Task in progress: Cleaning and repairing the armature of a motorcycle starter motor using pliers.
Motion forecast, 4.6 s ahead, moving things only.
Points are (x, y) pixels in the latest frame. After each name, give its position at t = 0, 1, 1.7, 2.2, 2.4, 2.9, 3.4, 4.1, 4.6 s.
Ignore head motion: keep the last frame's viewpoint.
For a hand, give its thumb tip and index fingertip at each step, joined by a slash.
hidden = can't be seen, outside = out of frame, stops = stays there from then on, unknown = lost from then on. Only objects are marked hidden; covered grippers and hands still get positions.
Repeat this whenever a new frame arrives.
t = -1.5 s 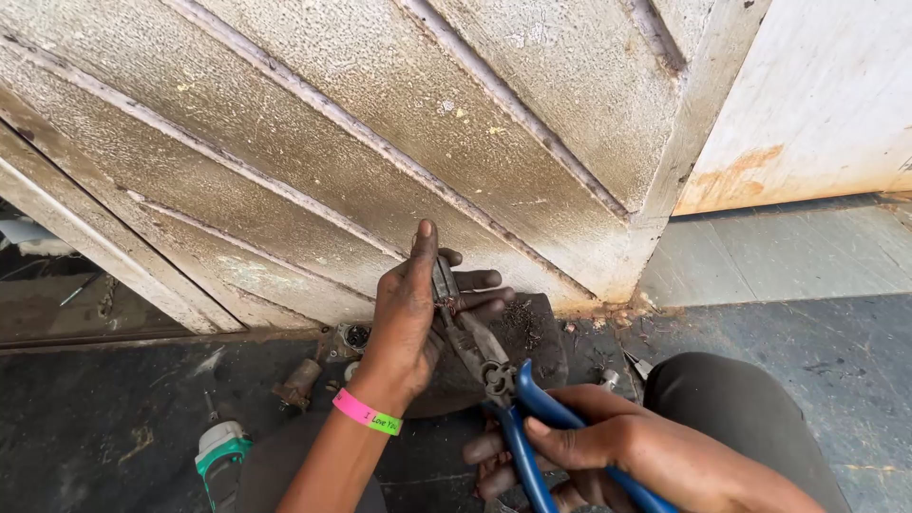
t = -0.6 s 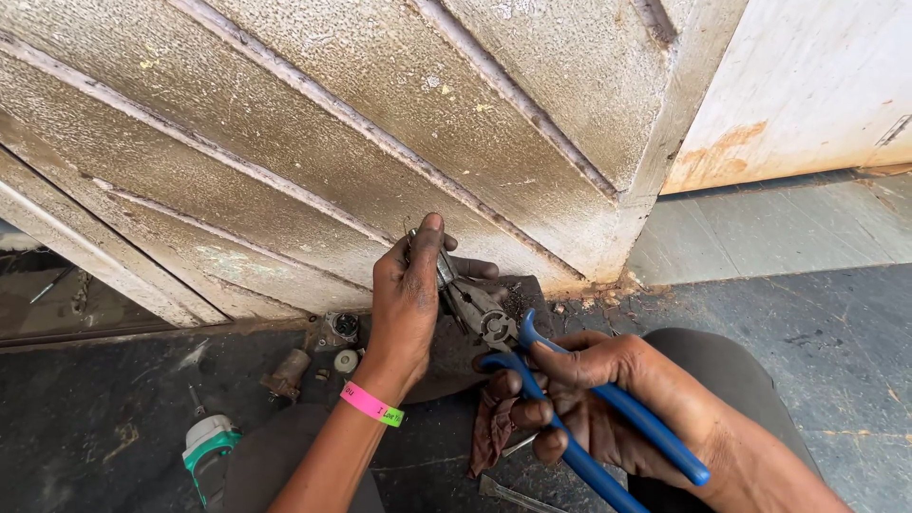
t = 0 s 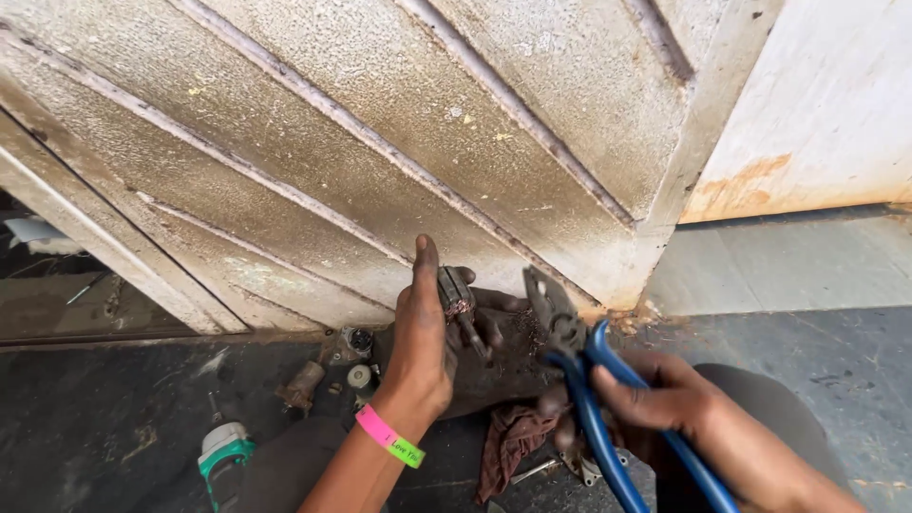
starter motor armature: (455, 295) (476, 307) (438, 317) (469, 324) (469, 335) (465, 308) (434, 327) (468, 328) (406, 346)
blue-handled pliers: (581, 356) (548, 400) (613, 374) (548, 431) (549, 434) (550, 430) (609, 413) (554, 459) (657, 431)
left hand: (417, 236)/(471, 275) (473, 245)/(486, 310) (434, 253)/(457, 316) (475, 263)/(480, 330) (487, 274)/(477, 335) (490, 287)/(469, 344) (411, 258)/(447, 328) (503, 313)/(471, 362) (400, 291)/(415, 351)
right hand: (596, 372)/(578, 380) (577, 413)/(526, 433) (626, 400)/(620, 396) (576, 460)/(531, 464) (581, 467)/(560, 480) (569, 454)/(527, 448) (626, 454)/(560, 427) (578, 474)/(525, 482) (687, 468)/(610, 452)

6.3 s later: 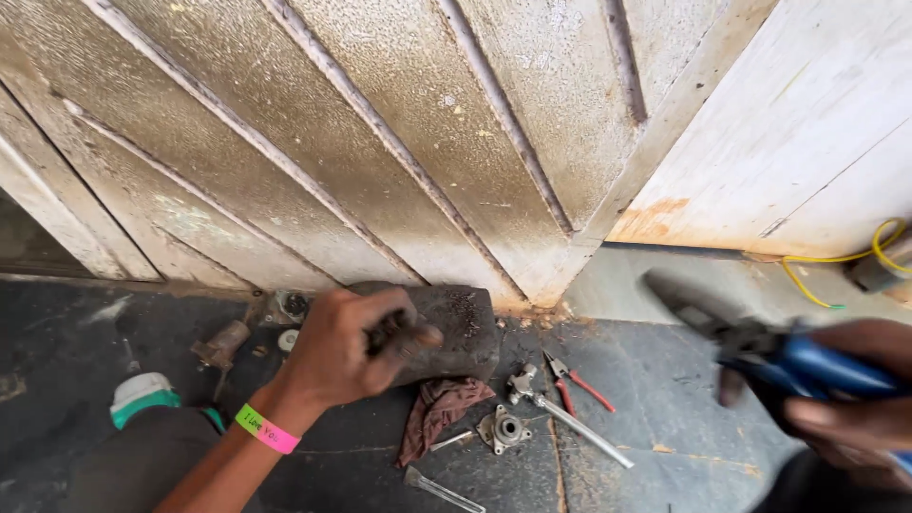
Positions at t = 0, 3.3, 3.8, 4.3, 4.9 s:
starter motor armature: (388, 331) (508, 319) (505, 317) (488, 348) (465, 308)
left hand: (417, 331)/(400, 344) (526, 269)/(531, 330) (518, 268)/(526, 326) (480, 313)/(497, 352) (471, 271)/(479, 315)

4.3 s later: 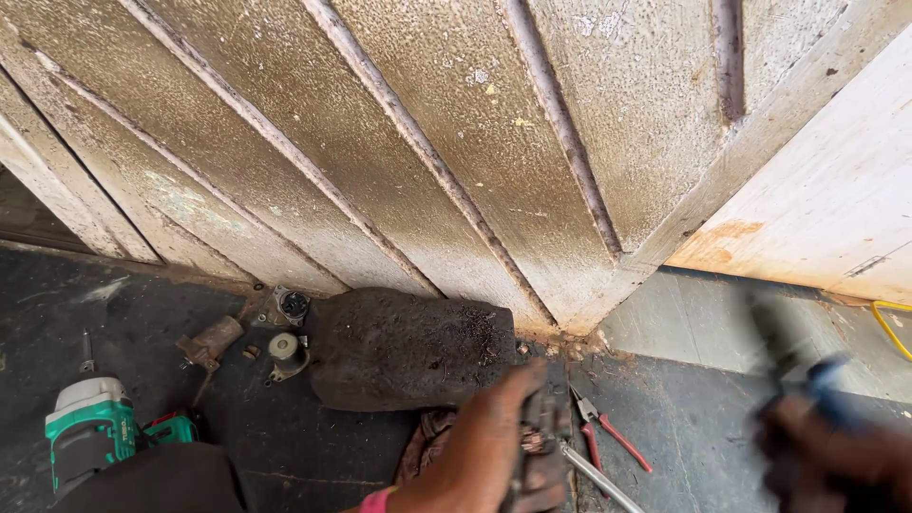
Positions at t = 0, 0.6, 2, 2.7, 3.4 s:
starter motor armature: (540, 422) (514, 361) (540, 297) (535, 299) (551, 297)
blue-handled pliers: hidden (678, 405) (646, 334) (624, 361) (659, 386)
left hand: (532, 367)/(552, 430) (528, 308)/(533, 373) (560, 237)/(560, 303) (554, 239)/(563, 304) (568, 228)/(561, 316)

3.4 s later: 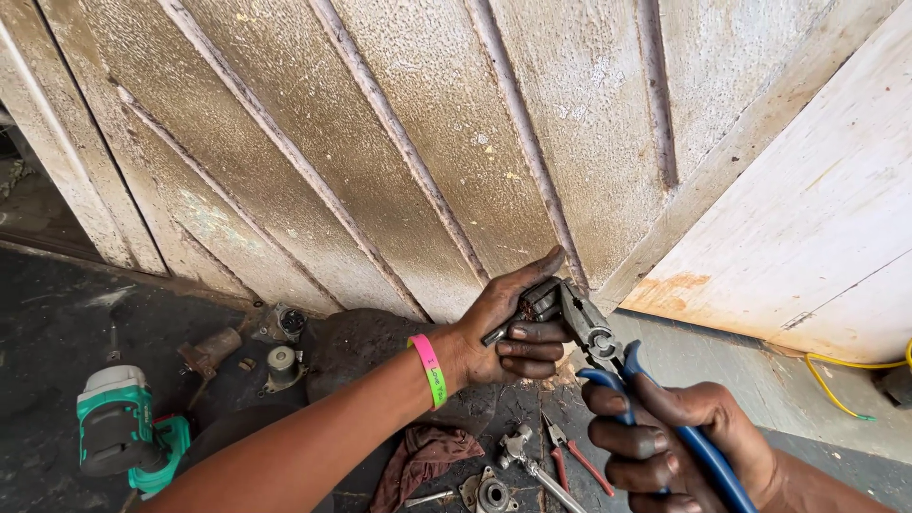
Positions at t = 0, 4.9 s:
starter motor armature: (539, 301) (557, 321)
left hand: (553, 251)/(545, 314) (570, 255)/(587, 327)

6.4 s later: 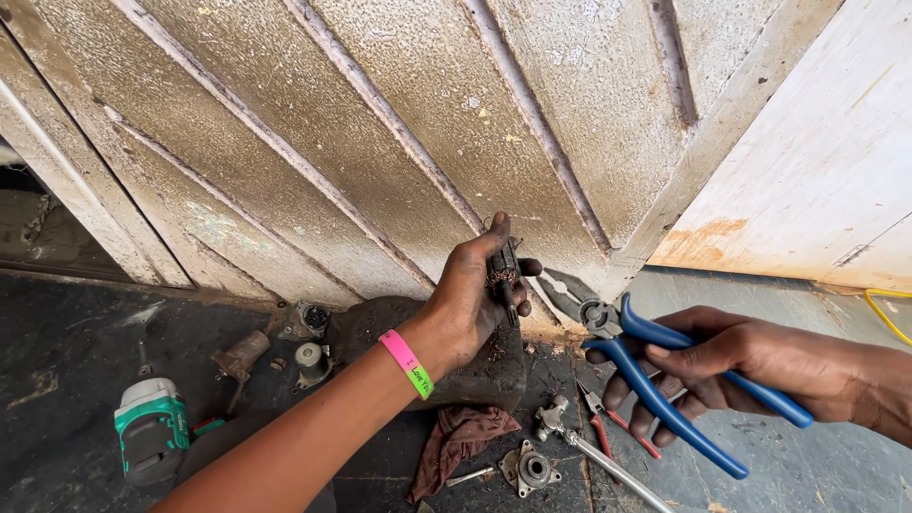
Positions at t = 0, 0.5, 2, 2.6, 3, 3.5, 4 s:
starter motor armature: (503, 268) (516, 282) (520, 308) (527, 302) (548, 293) (547, 304) (562, 322)
blue-handled pliers: (618, 332) (606, 335) (604, 345) (660, 327) (638, 372) (652, 386) (651, 406)
left hand: (501, 221)/(518, 239) (520, 226)/(519, 267) (530, 263)/(505, 286) (532, 260)/(526, 299) (555, 249)/(574, 289) (563, 261)/(585, 302) (582, 270)/(589, 327)
right hand: (647, 351)/(622, 363) (627, 361)/(630, 359) (619, 347)/(602, 378) (687, 329)/(667, 355) (684, 389)/(650, 397) (703, 413)/(661, 436) (684, 434)/(664, 469)

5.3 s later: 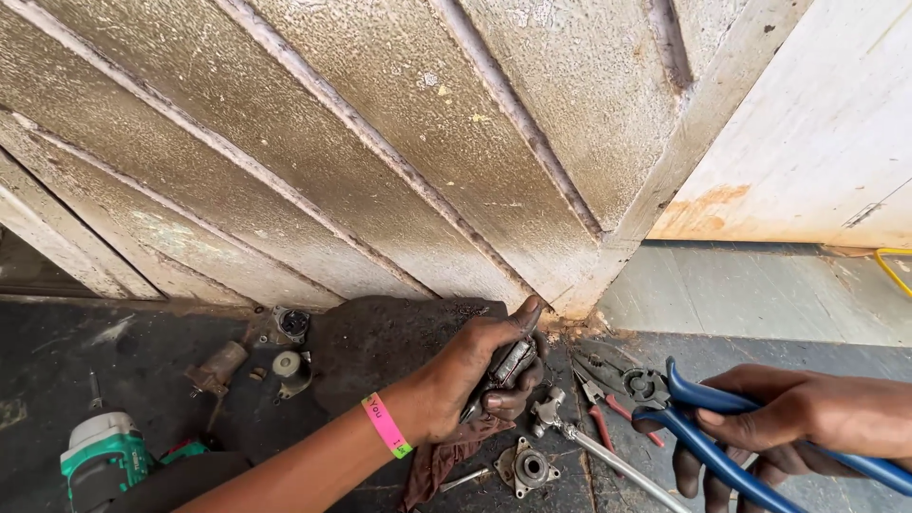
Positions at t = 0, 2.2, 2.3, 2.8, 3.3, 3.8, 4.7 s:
starter motor armature: (510, 365) (514, 463) (516, 464) (524, 463) (524, 476) (540, 459) (541, 451)
blue-handled pliers: (668, 399) hidden outside outside outside outside outside
left hand: (529, 312)/(537, 358) (531, 383)/(529, 442) (532, 393)/(530, 432) (535, 382)/(542, 441) (547, 415)/(536, 456) (563, 421)/(562, 436) (553, 408)/(563, 426)

